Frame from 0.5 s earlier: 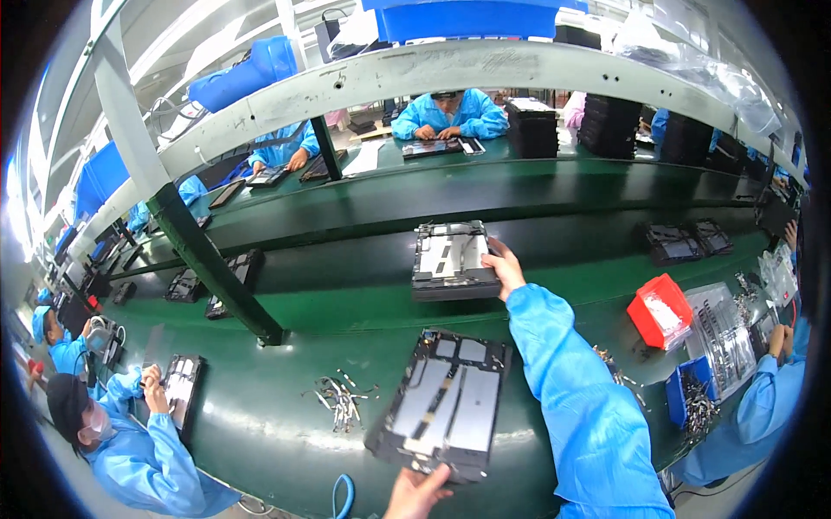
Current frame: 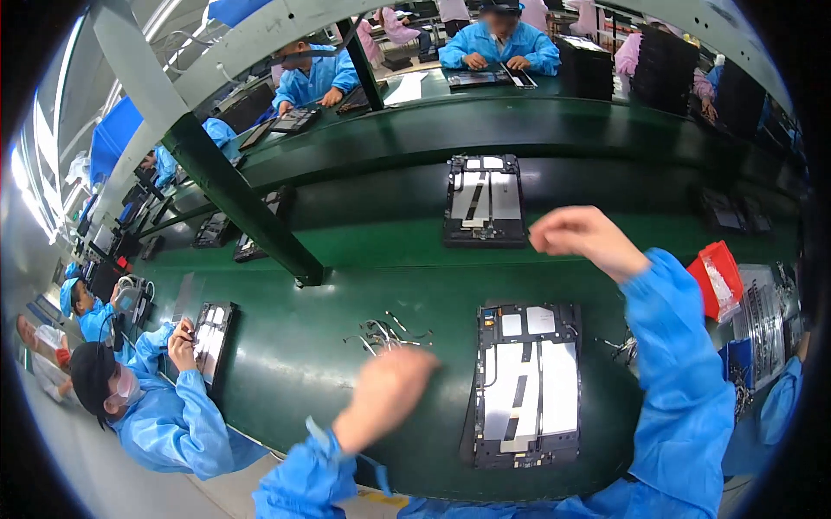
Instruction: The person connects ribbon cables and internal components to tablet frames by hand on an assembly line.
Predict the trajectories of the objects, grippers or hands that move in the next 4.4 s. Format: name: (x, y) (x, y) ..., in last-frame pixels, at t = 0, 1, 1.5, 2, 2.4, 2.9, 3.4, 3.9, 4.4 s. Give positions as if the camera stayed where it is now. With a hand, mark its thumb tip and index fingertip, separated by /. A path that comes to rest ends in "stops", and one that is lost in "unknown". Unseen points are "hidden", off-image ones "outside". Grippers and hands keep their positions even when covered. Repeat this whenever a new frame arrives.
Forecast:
thin black ribbon cable: hidden (544, 381) (565, 415) (560, 430) (567, 440) (577, 433) (572, 426) (540, 424) (522, 416)
left hand: (425, 373)/(433, 366) (532, 379)/(544, 369) (551, 440)/(561, 431) (559, 455)/(565, 448) (556, 450)/(562, 443) (556, 454)/(569, 435) (557, 455)/(578, 440) (516, 460)/(533, 445) (508, 459)/(520, 441)
right hand: (548, 238)/(534, 237) (538, 407)/(535, 399) (590, 401)/(602, 381) (572, 448)/(575, 431) (577, 442)/(582, 428) (594, 439)/(603, 425) (590, 444)/(596, 435) (722, 285)/(727, 278) (542, 429)/(519, 412)

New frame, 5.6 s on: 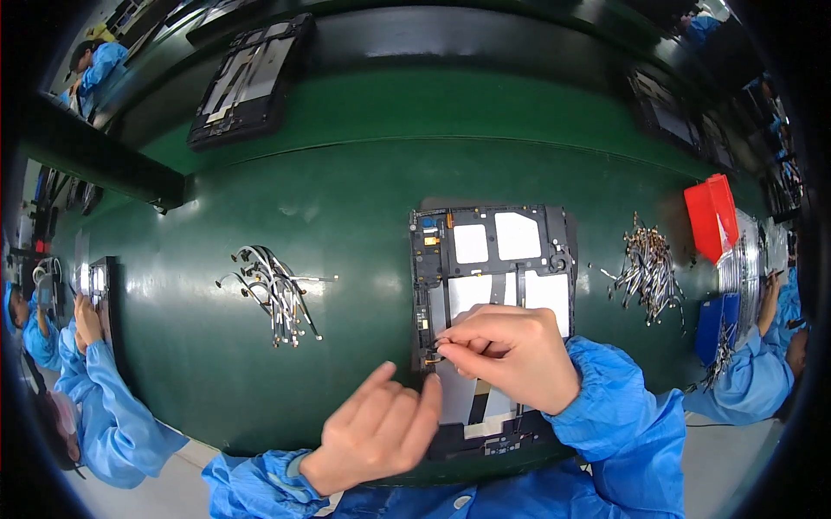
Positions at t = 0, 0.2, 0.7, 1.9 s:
thin black ribbon cable: (436, 349) (436, 350) (448, 336) (449, 324)
left hand: (417, 410)/(425, 388) (455, 401)/(461, 385) (468, 396)/(449, 380) (464, 401)/(450, 381)
right hand: (450, 350)/(447, 338) (452, 351)/(450, 336) (462, 325)/(461, 313) (458, 304)/(458, 292)

